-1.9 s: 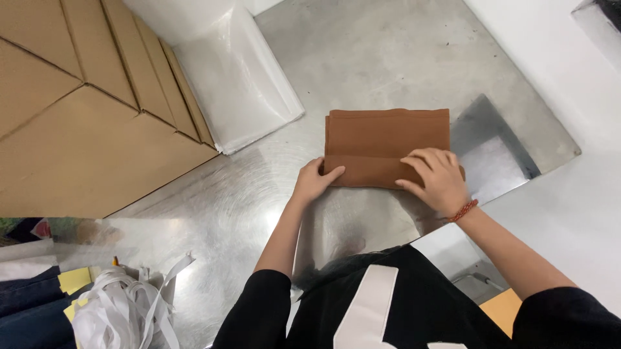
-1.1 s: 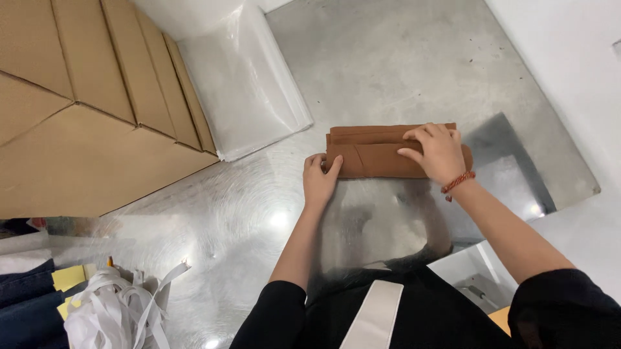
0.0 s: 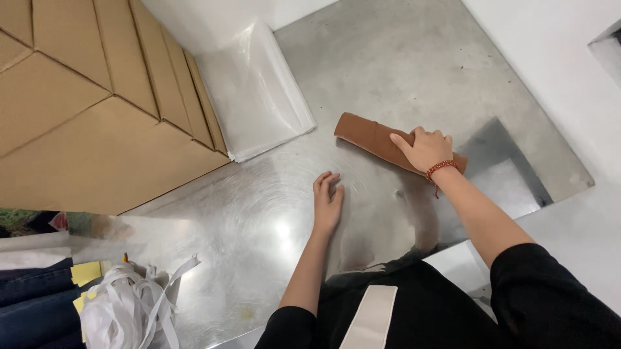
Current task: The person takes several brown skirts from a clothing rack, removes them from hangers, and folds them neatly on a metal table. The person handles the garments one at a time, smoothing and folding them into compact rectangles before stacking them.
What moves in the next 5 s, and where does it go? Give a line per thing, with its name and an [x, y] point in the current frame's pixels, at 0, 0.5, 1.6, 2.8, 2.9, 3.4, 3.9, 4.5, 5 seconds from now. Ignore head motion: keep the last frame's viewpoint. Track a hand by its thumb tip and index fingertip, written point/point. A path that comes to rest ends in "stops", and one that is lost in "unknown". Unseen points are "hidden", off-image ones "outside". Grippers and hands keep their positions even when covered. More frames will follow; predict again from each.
rolled brown garment: [398, 146] [461, 172] [578, 129] [552, 120] stops
left hand: [341, 186]/[339, 176] [397, 211]/[399, 200] [517, 133]/[552, 105] [360, 222]/[353, 208] [332, 256]/[321, 243] outside outside outside outside
right hand: [391, 136]/[412, 141] [460, 160]/[482, 174] [568, 159]/[571, 134] [399, 184]/[389, 172] [359, 207]/[346, 194] outside outside outside outside

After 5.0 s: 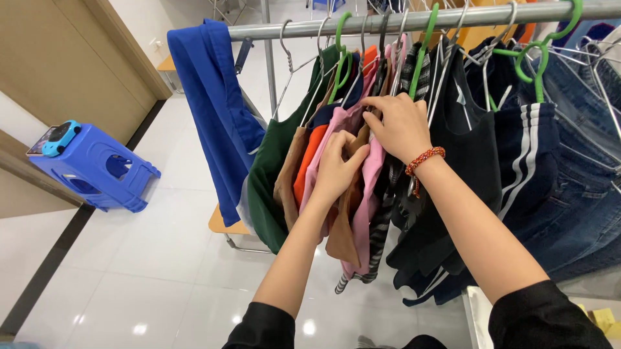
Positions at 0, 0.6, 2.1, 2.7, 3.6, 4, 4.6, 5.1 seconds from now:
brown T-shirt: [343, 218] [334, 245] outside outside outside outside outside outside
left hand: [369, 149]/[358, 149] [332, 205]/[327, 208] outside outside outside outside outside outside
right hand: [365, 114]/[361, 105] [356, 102]/[353, 102] outside outside unknown

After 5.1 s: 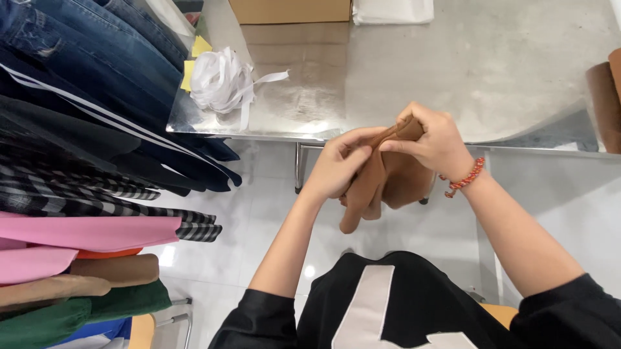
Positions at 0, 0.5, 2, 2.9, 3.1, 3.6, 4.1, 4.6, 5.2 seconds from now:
brown T-shirt: [386, 174] [413, 183] [482, 162] [539, 103] [552, 58] [505, 67] [488, 77] [494, 71] [499, 65]
left hand: [369, 149]/[385, 126] [387, 164]/[371, 147] [366, 163]/[371, 160] [389, 73]/[391, 69] [401, 41]/[403, 35] [403, 31]/[394, 35] [398, 39]/[384, 56] [404, 53]/[395, 62] [416, 62]/[405, 58]
right hand: [382, 145]/[402, 130] [395, 134]/[413, 127] [611, 140]/outside unknown

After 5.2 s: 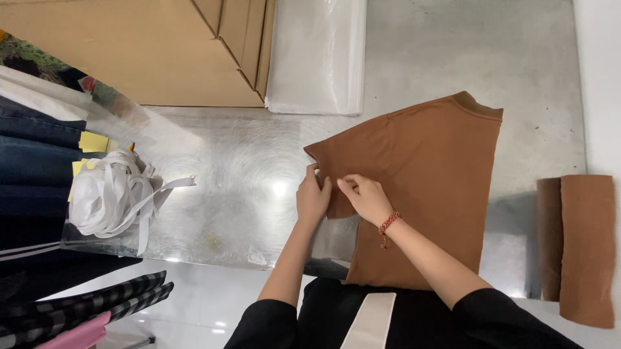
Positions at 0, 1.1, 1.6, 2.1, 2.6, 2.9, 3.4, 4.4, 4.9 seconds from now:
brown T-shirt: [422, 194] [427, 203] [425, 203] [424, 195] [424, 191] [426, 192] [428, 200] [424, 207] [423, 215]
left hand: [330, 180]/[321, 169] [356, 214]/[357, 202] [368, 200]/[359, 202] [365, 209]/[355, 209] [388, 140]/[387, 131] [404, 123]/[397, 107] [398, 122]/[404, 117] [392, 137]/[398, 125] [387, 155]/[391, 152]
right hand: [339, 182]/[345, 183] [425, 207]/[441, 201] [435, 160]/[438, 155] [395, 120]/[401, 122] [473, 100]/[481, 94] [466, 119]/[476, 111] [477, 148]/[477, 141] [476, 157]/[477, 147] [472, 180]/[475, 170]

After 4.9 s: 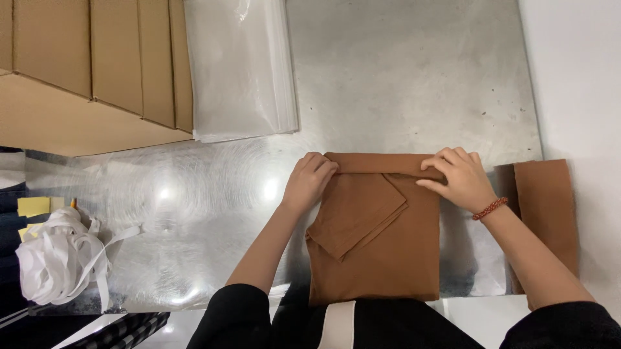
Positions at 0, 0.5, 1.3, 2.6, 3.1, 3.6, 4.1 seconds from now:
brown T-shirt: [376, 227] [375, 232] [376, 247] [377, 254] [375, 225] [372, 237] [371, 240]
left hand: [331, 169]/[335, 165] [329, 180]/[331, 164] [325, 206]/[329, 189] [328, 222]/[328, 199] [329, 163]/[329, 150] [323, 184]/[323, 176] [323, 200]/[322, 192]
right hand: [424, 180]/[425, 169] [428, 183]/[429, 165] [425, 209]/[430, 191] [427, 224]/[435, 207] [430, 170]/[440, 156] [411, 173]/[419, 157] [397, 202]/[411, 176]

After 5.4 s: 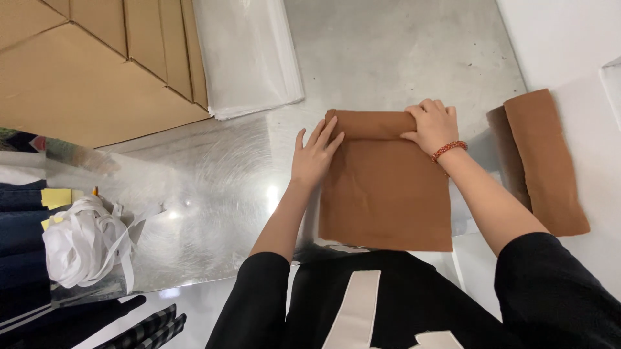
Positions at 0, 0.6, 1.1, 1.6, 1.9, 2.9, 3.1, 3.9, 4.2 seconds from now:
brown T-shirt: [385, 176] [382, 178] [382, 181] [374, 192] [371, 199] [378, 185] [380, 190] [431, 161] [511, 153]
left hand: [327, 149]/[340, 136] [332, 145]/[345, 126] [325, 173]/[338, 152] [332, 175]/[341, 156] [326, 189]/[338, 175] [343, 189]/[347, 167] [341, 197]/[346, 185] [354, 174]/[358, 146] [359, 172]/[351, 147]
right hand: [403, 140]/[407, 115] [400, 156]/[402, 131] [397, 145]/[403, 134] [389, 190]/[396, 176] [383, 194]/[394, 184] [385, 196]/[394, 186] [396, 197]/[400, 171] [443, 193]/[456, 163] [509, 188]/[534, 165]

